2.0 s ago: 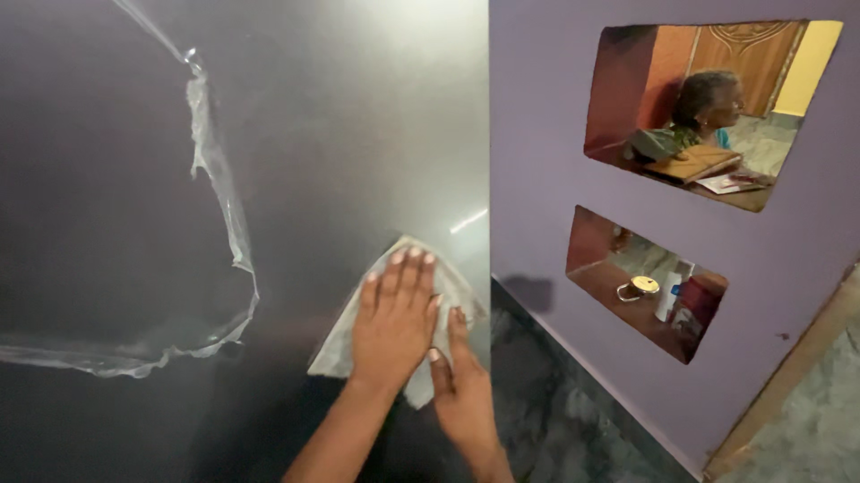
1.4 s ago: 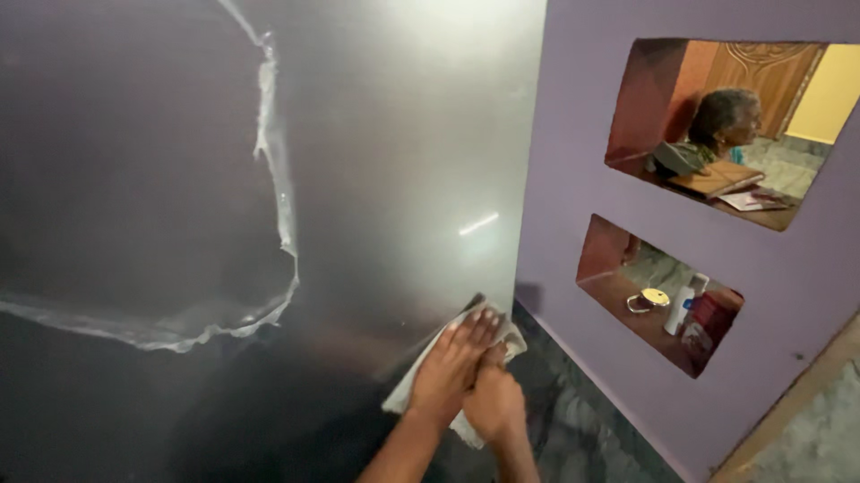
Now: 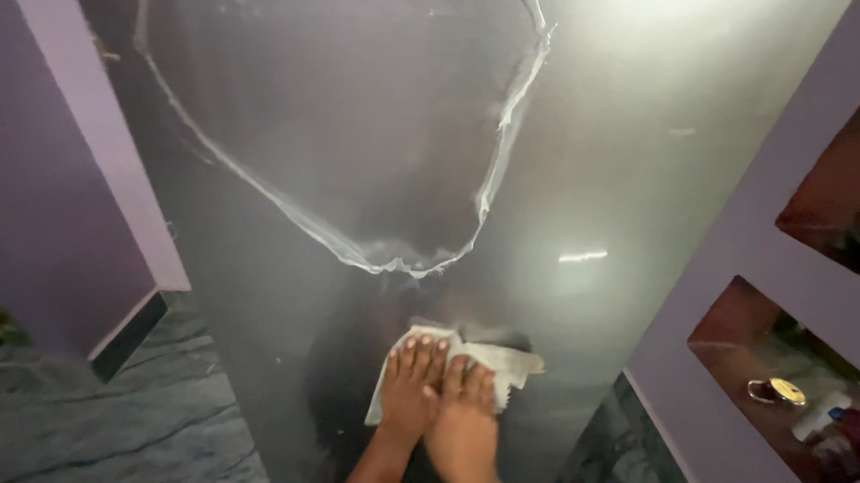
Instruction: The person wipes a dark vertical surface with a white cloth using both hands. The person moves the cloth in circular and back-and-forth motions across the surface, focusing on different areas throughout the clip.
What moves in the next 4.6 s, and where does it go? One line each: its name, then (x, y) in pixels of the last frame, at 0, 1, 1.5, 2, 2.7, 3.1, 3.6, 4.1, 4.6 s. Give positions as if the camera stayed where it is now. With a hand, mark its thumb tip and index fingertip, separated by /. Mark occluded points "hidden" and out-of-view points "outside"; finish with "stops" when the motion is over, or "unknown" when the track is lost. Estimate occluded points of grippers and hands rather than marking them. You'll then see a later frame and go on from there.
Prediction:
white cleaning cloth: (450, 369) (479, 350) (497, 403) (577, 383) (544, 434) (525, 400) (589, 386) (516, 414) (408, 349)
left hand: (438, 380)/(440, 342) (494, 351)/(489, 315) (479, 417)/(474, 377) (565, 400)/(572, 356) (527, 459)/(546, 421) (505, 427)/(494, 386) (555, 408)/(570, 371) (498, 439)/(489, 405) (401, 351)/(368, 312)
right hand: (427, 392)/(462, 355) (491, 353)/(543, 336) (470, 397)/(520, 385) (586, 374)/(628, 360) (557, 419)/(585, 423) (513, 400)/(558, 385) (587, 379)/(634, 375) (490, 398)/(529, 387) (409, 376)/(448, 337)

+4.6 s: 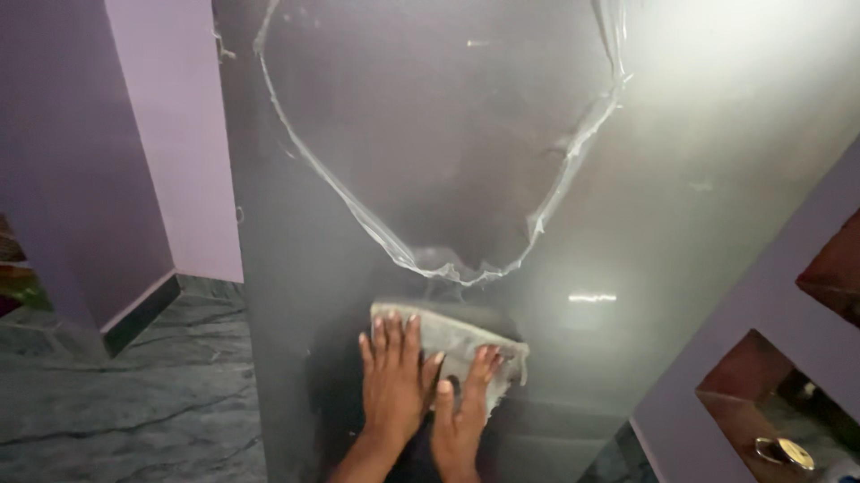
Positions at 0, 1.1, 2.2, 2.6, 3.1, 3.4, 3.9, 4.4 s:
white cleaning cloth: (446, 358) (370, 382) (335, 379) (332, 322) (268, 235) (288, 281) (291, 230) (261, 250)
left hand: (438, 360)/(411, 319) (364, 385)/(322, 356) (340, 384)/(315, 346) (312, 357)/(287, 321) (286, 343)/(247, 304) (304, 355)/(247, 305) (302, 367)/(259, 307) (261, 353)/(218, 313)
right hand: (446, 384)/(485, 352) (362, 416)/(392, 373) (328, 429)/(354, 383) (317, 333)/(348, 293) (221, 257)/(233, 197) (251, 300)/(250, 257) (259, 211)/(271, 198) (219, 268)/(230, 216)

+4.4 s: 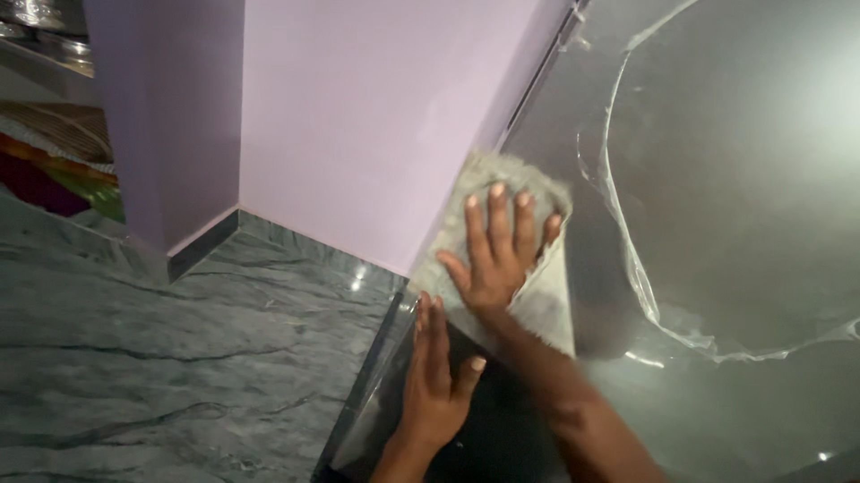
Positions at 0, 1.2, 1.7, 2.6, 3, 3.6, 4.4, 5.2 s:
white cleaning cloth: (500, 248) (471, 351) (432, 405) (631, 410) (616, 449) (727, 428) (750, 478) outside
left hand: (480, 359)/(432, 306) (447, 393)/(412, 366) (415, 409)/(396, 406) (611, 458)/(569, 405) (596, 465)/(570, 419) (738, 429)/(720, 376) (738, 466)/(715, 416) outside
right hand: (443, 258)/(476, 206) (426, 351)/(452, 313) (406, 414)/(400, 381) (597, 391)/(645, 371) (593, 447)/(639, 430) (758, 480)/(793, 466) outside outside

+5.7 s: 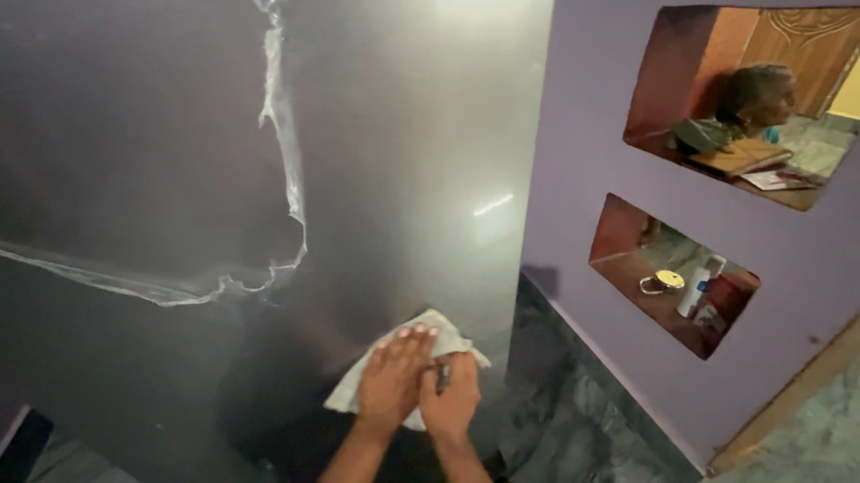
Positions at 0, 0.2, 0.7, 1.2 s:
white cleaning cloth: (410, 368) (391, 357) (465, 326) (446, 373)
left hand: (427, 364)/(430, 328) (414, 350)/(394, 316) (494, 323)/(496, 285) (454, 381)/(466, 350)
right hand: (435, 364)/(446, 354) (427, 361)/(437, 341) (491, 346)/(510, 322) (442, 392)/(462, 364)

